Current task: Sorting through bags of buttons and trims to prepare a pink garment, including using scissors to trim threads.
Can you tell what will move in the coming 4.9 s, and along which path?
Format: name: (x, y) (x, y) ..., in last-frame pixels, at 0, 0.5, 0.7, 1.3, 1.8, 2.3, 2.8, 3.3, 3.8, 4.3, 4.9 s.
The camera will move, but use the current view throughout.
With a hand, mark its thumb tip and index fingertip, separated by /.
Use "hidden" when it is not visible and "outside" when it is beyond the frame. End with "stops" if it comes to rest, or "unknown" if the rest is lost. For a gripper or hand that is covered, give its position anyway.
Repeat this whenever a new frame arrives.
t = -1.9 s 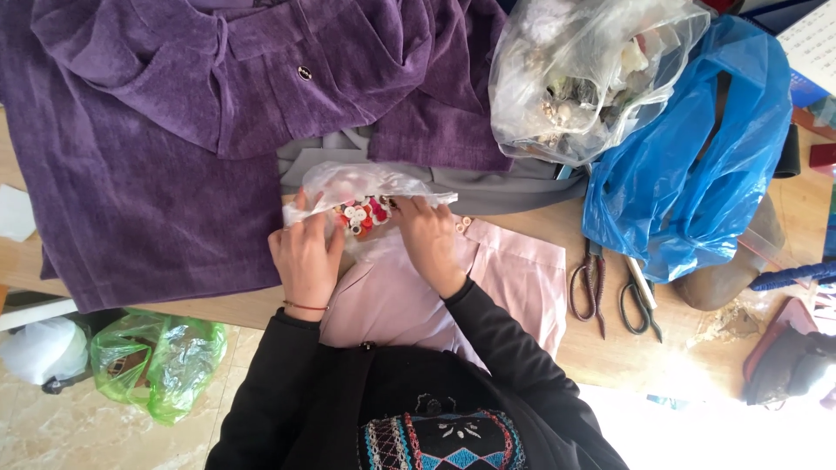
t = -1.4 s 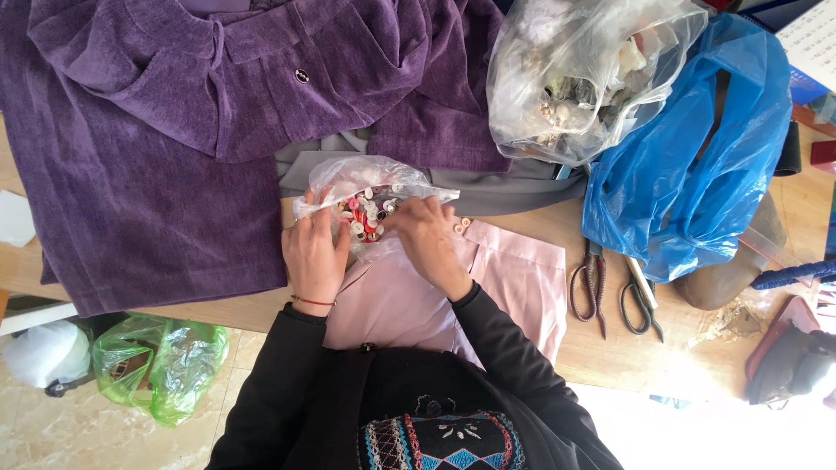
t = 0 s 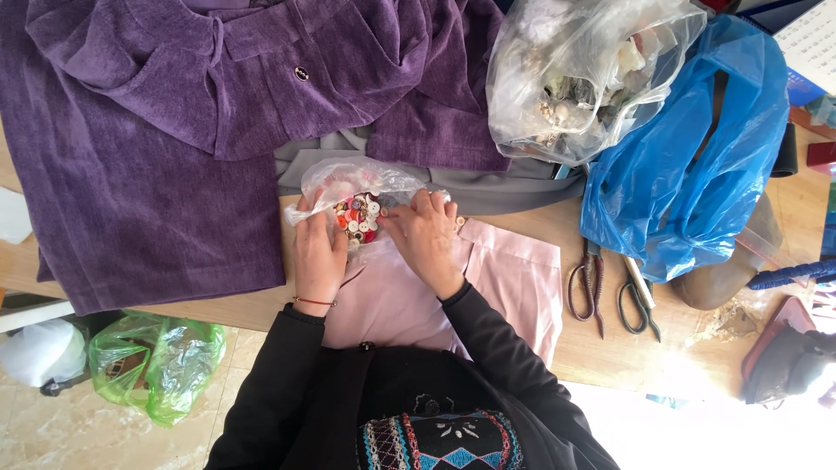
left hand: (337, 230)/(320, 191) (337, 233)/(319, 189) (335, 232)/(318, 191) (340, 227)/(324, 181) (350, 234)/(319, 187) (346, 240)/(318, 188) (340, 210)/(316, 183) (339, 205)/(319, 194) (335, 208)/(314, 178) stops
right hand: (392, 222)/(394, 220) (384, 224)/(392, 207) (384, 225)/(397, 203) (389, 214)/(395, 204) (388, 216)/(392, 211) (377, 224)/(378, 200) (373, 230)/(357, 211) (378, 218)/(370, 199) (375, 211)/(359, 196) (342, 218)/(348, 211) (436, 232)/(440, 233)

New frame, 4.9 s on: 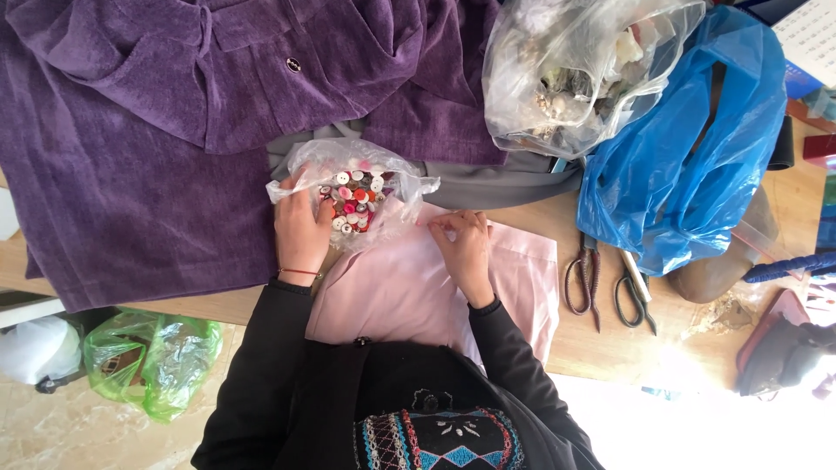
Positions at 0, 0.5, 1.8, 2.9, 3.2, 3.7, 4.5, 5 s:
left hand: (331, 203)/(308, 168) (332, 204)/(308, 172) (332, 211)/(321, 184) (334, 231)/(324, 201) (330, 240)/(320, 208) (341, 236)/(322, 225) (371, 238)/(346, 200) (342, 212)/(332, 204)
right hand: (431, 226)/(435, 227) (416, 227)/(423, 214) (471, 217)/(468, 210) (445, 213)/(453, 211) (424, 205)/(431, 201) (366, 233)/(359, 226) (389, 253)/(379, 235) (378, 243)/(378, 209)

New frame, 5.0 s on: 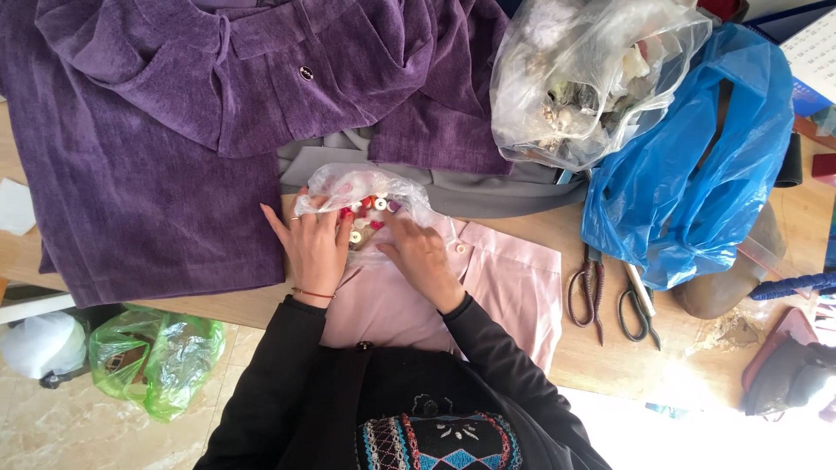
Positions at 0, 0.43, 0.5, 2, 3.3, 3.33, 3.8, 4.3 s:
small purple-pink button: hidden hidden hidden (389, 218) (443, 147) (443, 147) hidden hidden
left hand: (348, 218)/(338, 209) (334, 212)/(322, 201) (335, 211)/(324, 199) (337, 215)/(336, 206) (322, 217)/(318, 197) (322, 217)/(318, 197) (318, 217)/(314, 200) (354, 268)/(364, 245)
right hand: (382, 249)/(383, 215) (387, 239)/(394, 210) (388, 235)/(398, 209) (391, 217)/(387, 216) (449, 150)/(445, 151) (449, 150)/(445, 151) (404, 192)/(404, 179) (449, 228)/(449, 197)

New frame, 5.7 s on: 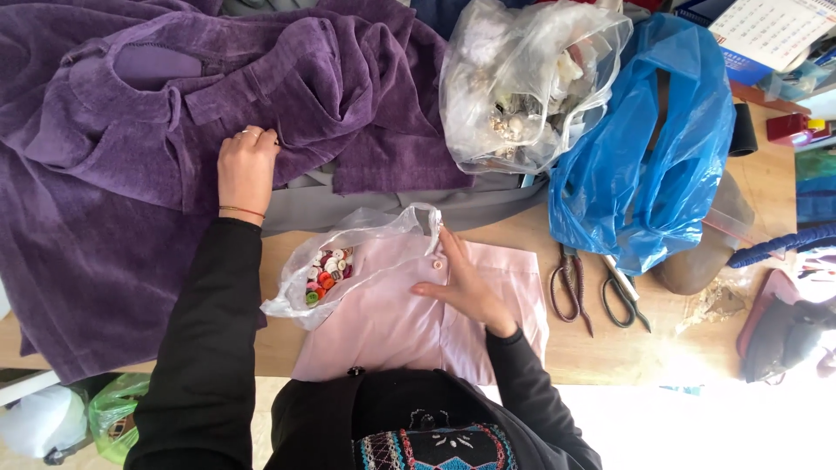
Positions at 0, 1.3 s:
small clear bag of colorful buttons: (346, 266) (464, 272)
black and gold decorative button: (276, 141) (346, 206)
left hand: (277, 144)/(273, 136) (357, 213)/(356, 202)
right hand: (413, 286)/(432, 220) (624, 273)/(583, 277)

